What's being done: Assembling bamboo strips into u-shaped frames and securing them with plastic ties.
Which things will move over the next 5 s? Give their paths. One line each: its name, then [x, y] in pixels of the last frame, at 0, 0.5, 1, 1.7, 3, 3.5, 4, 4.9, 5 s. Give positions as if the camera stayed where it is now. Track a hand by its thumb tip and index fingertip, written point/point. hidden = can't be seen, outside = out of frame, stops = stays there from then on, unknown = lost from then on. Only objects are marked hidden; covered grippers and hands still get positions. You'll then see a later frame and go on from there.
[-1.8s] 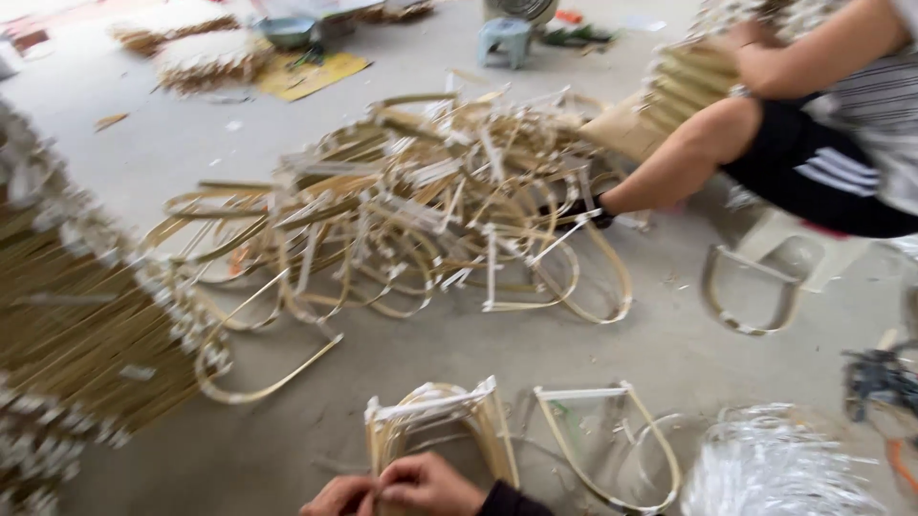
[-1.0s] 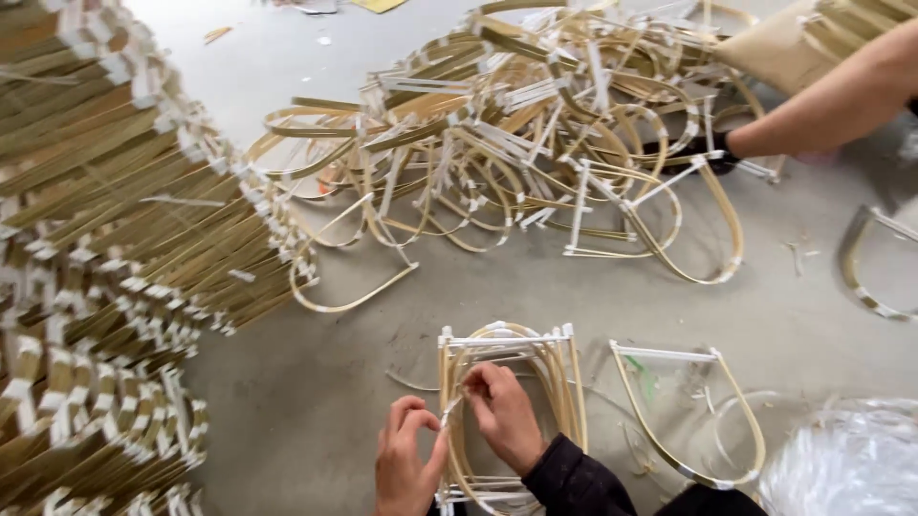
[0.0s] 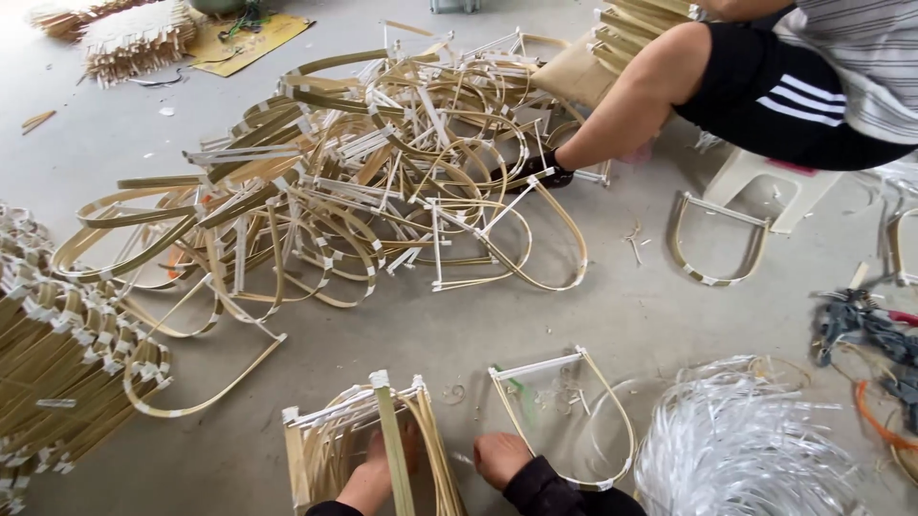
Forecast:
stack of U-shaped bamboo frames: [370, 462] [370, 484] [371, 500] [371, 486] stops
translucent white plastic tie: hidden [528, 479] [506, 468] [393, 487] [462, 449] [465, 461] [464, 453] [451, 449] [452, 442]
left hand: [410, 455]/[411, 429] [408, 459]/[410, 450] [396, 485]/[391, 477] [367, 499]/[379, 515] [459, 482]/[464, 471] [457, 466]/[463, 459] [456, 471]/[466, 462] [431, 456]/[451, 471] [430, 453]/[450, 470]
right hand: [483, 458]/[482, 459] [495, 452]/[483, 453] [487, 436]/[479, 432] [462, 454]/[464, 450] [463, 435]/[461, 418] [471, 486]/[459, 458] [465, 460]/[463, 461] [457, 422]/[458, 424] [458, 421]/[460, 425]

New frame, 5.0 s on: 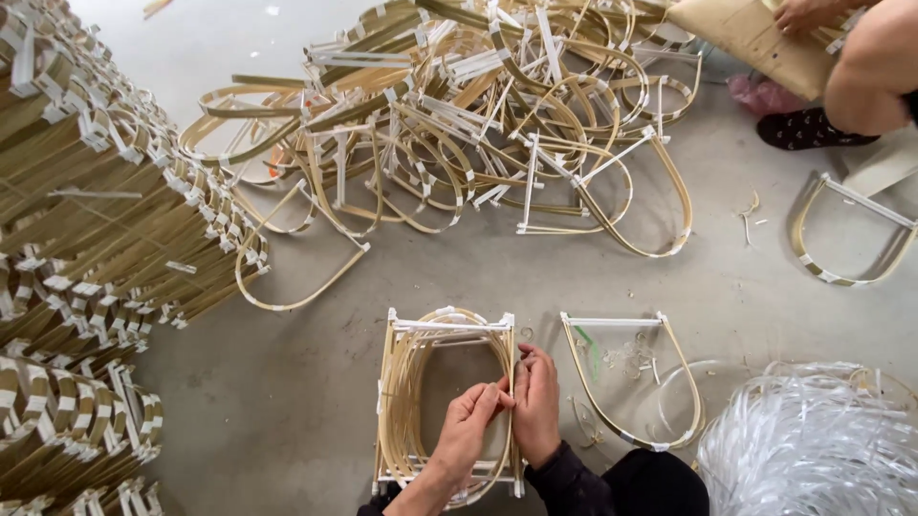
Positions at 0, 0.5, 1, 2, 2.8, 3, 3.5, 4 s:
translucent white plastic tie: [512, 384] [516, 398] [520, 386] [527, 391] [508, 402] [508, 404] [515, 407] [507, 385]
left hand: [490, 391]/[508, 409] [489, 389]/[499, 415] [491, 390]/[499, 410] [510, 403]/[507, 403] [505, 398]/[501, 404] [503, 401]/[500, 404] [514, 416]/[510, 406] [507, 418]/[497, 410]
right hand: [521, 366]/[520, 370] [535, 367]/[529, 374] [547, 376]/[539, 380] [522, 404]/[514, 399] [515, 402]/[508, 400] [513, 409]/[509, 403] [523, 407]/[512, 409] [517, 396]/[522, 390]

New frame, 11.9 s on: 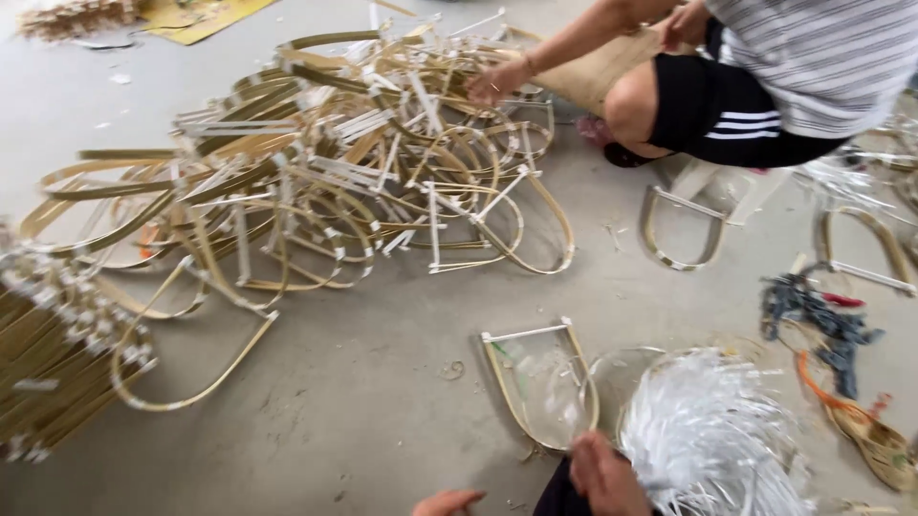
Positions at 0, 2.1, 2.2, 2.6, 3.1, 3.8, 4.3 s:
pair of long translucent plastic ties: hidden [399, 449] [435, 477] [386, 452] [405, 431] [380, 431] [367, 423]
U-shaped bamboo frame with white crossbar: hidden [477, 338] [477, 338] [477, 338] [485, 336] [397, 433] [397, 433]
U-shaped bamboo frame with white crossbar: hidden [453, 269] [453, 269] [453, 269] [453, 269] [453, 269] [391, 364]
right hand: [584, 448]/[578, 450] [615, 429]/[616, 401] [506, 471]/[509, 408] [471, 436]/[472, 433] [484, 364]/[478, 349] [456, 379]/[438, 356] [438, 397]/[434, 392]

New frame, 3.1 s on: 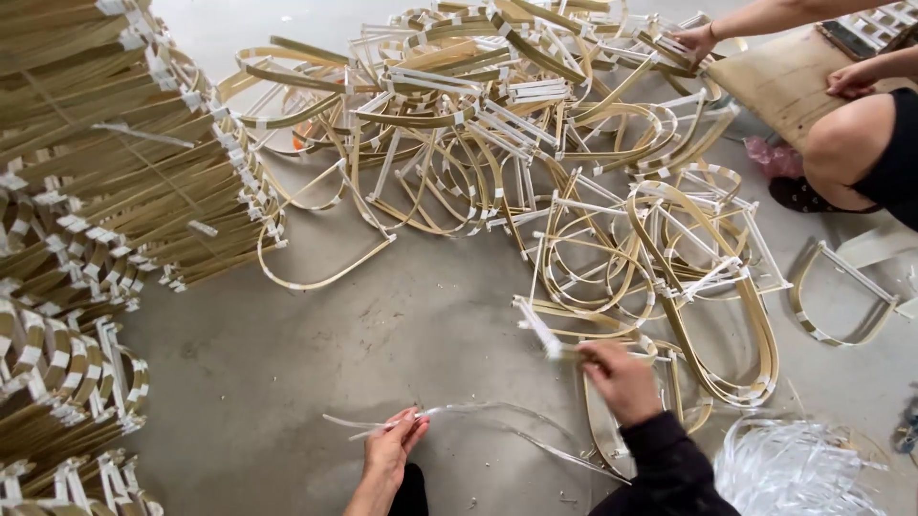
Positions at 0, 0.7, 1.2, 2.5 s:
pair of long translucent plastic ties: [466, 409] [444, 400] [438, 390] [438, 390]
U-shaped bamboo frame with white crossbar: [591, 351] [468, 412] stops
U-shaped bamboo frame with white crossbar: [588, 265] [588, 265] [489, 345] [469, 411]
left hand: [408, 414]/[414, 410] [404, 407]/[389, 394] [409, 407]/[405, 395] [422, 420]/[414, 398]
right hand: [579, 379]/[576, 361] [539, 380]/[527, 351] [525, 396]/[520, 387] [532, 316]/[544, 294]

